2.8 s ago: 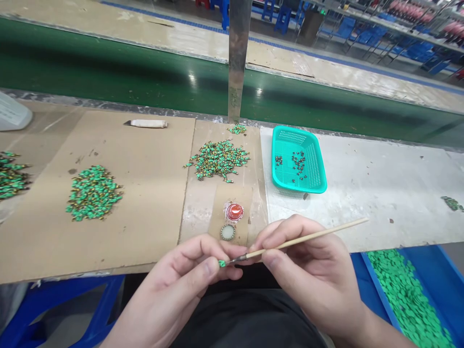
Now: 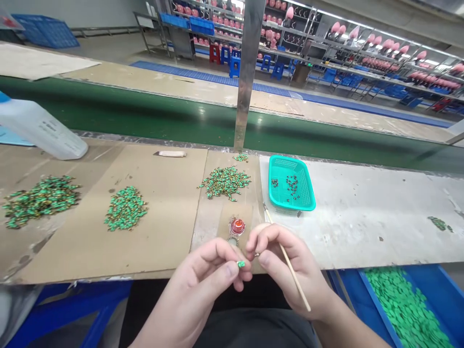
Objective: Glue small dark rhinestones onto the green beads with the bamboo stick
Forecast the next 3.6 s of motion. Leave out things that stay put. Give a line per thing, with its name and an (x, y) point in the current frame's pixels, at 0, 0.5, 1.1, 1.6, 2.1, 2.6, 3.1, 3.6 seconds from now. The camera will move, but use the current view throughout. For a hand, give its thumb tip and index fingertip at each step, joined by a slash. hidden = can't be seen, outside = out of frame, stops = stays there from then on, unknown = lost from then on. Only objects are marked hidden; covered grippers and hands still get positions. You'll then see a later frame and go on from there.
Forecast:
thin bamboo stick: (286, 258) (279, 269) (277, 275) (283, 279) (280, 283) (279, 279) (278, 275) (296, 246)
small green bead: (241, 264) (242, 273) (239, 271) (239, 273) (240, 276) (241, 272) (242, 270) hidden
small dark rhinestone: (257, 254) (249, 272) (244, 271) (244, 272) (244, 276) (244, 272) (245, 270) hidden
left hand: (240, 258)/(240, 275) (243, 264)/(239, 283) (240, 265)/(237, 281) (232, 270)/(238, 281) (223, 279)/(236, 281) (230, 274)/(238, 278) (230, 270)/(241, 274) (226, 210)/(231, 217)
right hand: (256, 254)/(259, 260) (246, 271)/(248, 277) (241, 273)/(240, 279) (243, 280)/(245, 279) (240, 278)/(241, 283) (240, 274)/(241, 277) (241, 271)/(241, 273) (267, 230)/(261, 235)

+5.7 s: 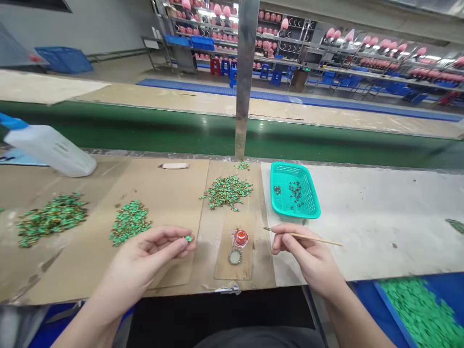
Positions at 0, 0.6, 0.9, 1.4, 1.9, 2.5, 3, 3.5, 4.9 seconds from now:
thin bamboo stick: (302, 237) (278, 221) (275, 223) (276, 224) (285, 241) (288, 258) (292, 261) (290, 260) (294, 263)
small green bead: (188, 239) (219, 255) (224, 259) (225, 259) (229, 268) (229, 277) (230, 282) (229, 285) (229, 288)
left hand: (196, 237)/(188, 235) (223, 260)/(218, 256) (228, 263)/(222, 268) (227, 262)/(223, 269) (236, 261)/(228, 275) (234, 270)/(229, 283) (230, 279)/(228, 289) stops
right hand: (283, 231)/(272, 234) (261, 224)/(263, 227) (257, 225)/(262, 229) (258, 227)/(262, 227) (265, 249)/(269, 249) (257, 271)/(258, 269) (258, 279)/(254, 276) (258, 279)/(257, 274) (259, 285)/(259, 278)

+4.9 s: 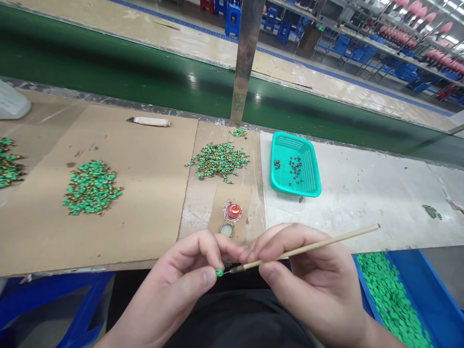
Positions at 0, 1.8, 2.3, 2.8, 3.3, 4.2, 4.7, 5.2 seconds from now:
thin bamboo stick: (303, 249) (282, 165) (288, 163) (280, 163) (315, 210) (307, 281) (298, 291) (306, 283)
small green bead: (219, 273) hidden hidden hidden (227, 250) (247, 273) (246, 273) (242, 274)
right hand: (256, 270)/(260, 267) (267, 168)/(269, 165) (271, 168)/(272, 162) (266, 170)/(267, 165) (280, 202)/(280, 208) (257, 277)/(269, 303) (258, 290)/(260, 323) (252, 279)/(254, 284)

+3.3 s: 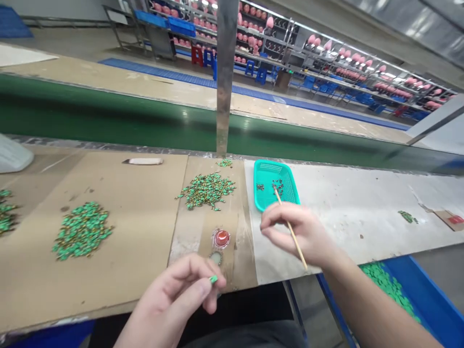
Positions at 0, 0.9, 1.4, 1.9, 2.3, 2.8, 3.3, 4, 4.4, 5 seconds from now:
thin bamboo stick: (291, 229) (279, 297) (273, 308) (278, 299) (275, 306) (273, 306) (273, 306) (277, 280) (292, 266) (298, 258)
small green bead: (213, 279) (231, 301) (229, 299) (225, 300) (227, 306) (228, 300) (230, 298) (220, 279) hidden hidden
small dark rhinestone: hidden (236, 299) (233, 299) (231, 298) (231, 304) (232, 300) (233, 297) (225, 277) hidden hidden
left hand: (215, 272)/(208, 297) (230, 294)/(223, 317) (232, 295)/(226, 320) (225, 296)/(217, 322) (220, 306)/(221, 322) (216, 303)/(220, 316) (216, 301)/(221, 314) (217, 277)/(216, 297) (213, 201)/(209, 200) (115, 229)/(106, 225)
right hand: (261, 225)/(261, 231) (238, 301)/(246, 323) (237, 312)/(240, 347) (234, 303)/(233, 306) (228, 308)/(232, 316) (228, 302)/(233, 309) (231, 299)/(233, 306) (243, 268)/(240, 274) (273, 253)/(259, 267) (287, 239)/(268, 255)

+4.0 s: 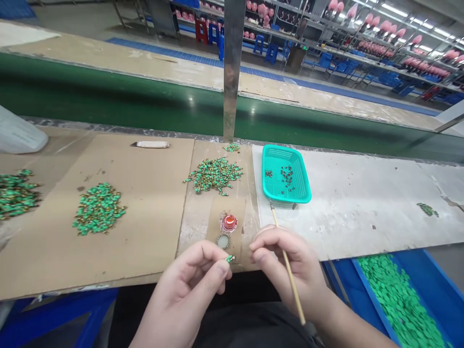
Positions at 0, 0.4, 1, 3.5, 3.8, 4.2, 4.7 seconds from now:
thin bamboo stick: (287, 264) (302, 251) (308, 244) (280, 215) (268, 210) (267, 211) (270, 215)
left hand: (226, 257)/(225, 275) (221, 185)/(217, 184) (129, 208)/(122, 204) unknown
right hand: (252, 251)/(249, 255) (283, 238)/(268, 250) (298, 225)/(277, 240) (264, 215)/(258, 218) (253, 211)/(253, 215) (252, 213)/(254, 215) (252, 217)/(255, 218)

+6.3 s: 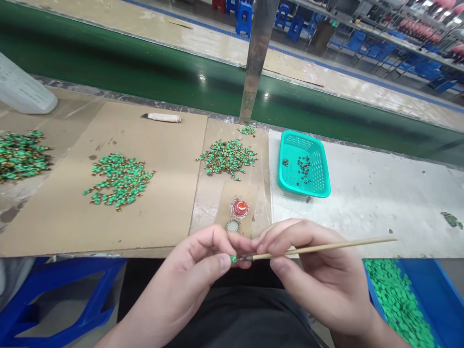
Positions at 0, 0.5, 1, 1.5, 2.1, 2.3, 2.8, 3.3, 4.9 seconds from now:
thin bamboo stick: (318, 248) (324, 248) (317, 244) (317, 244) (323, 250) (325, 252) (320, 248) (316, 244) (303, 152)
right hand: (267, 259)/(266, 263) (269, 258)/(269, 263) (269, 258)/(270, 261) (267, 258)/(267, 259) (266, 259)/(265, 265) (265, 262)/(264, 268) (265, 257)/(265, 262) (265, 257)/(267, 259) (292, 157)/(294, 150)

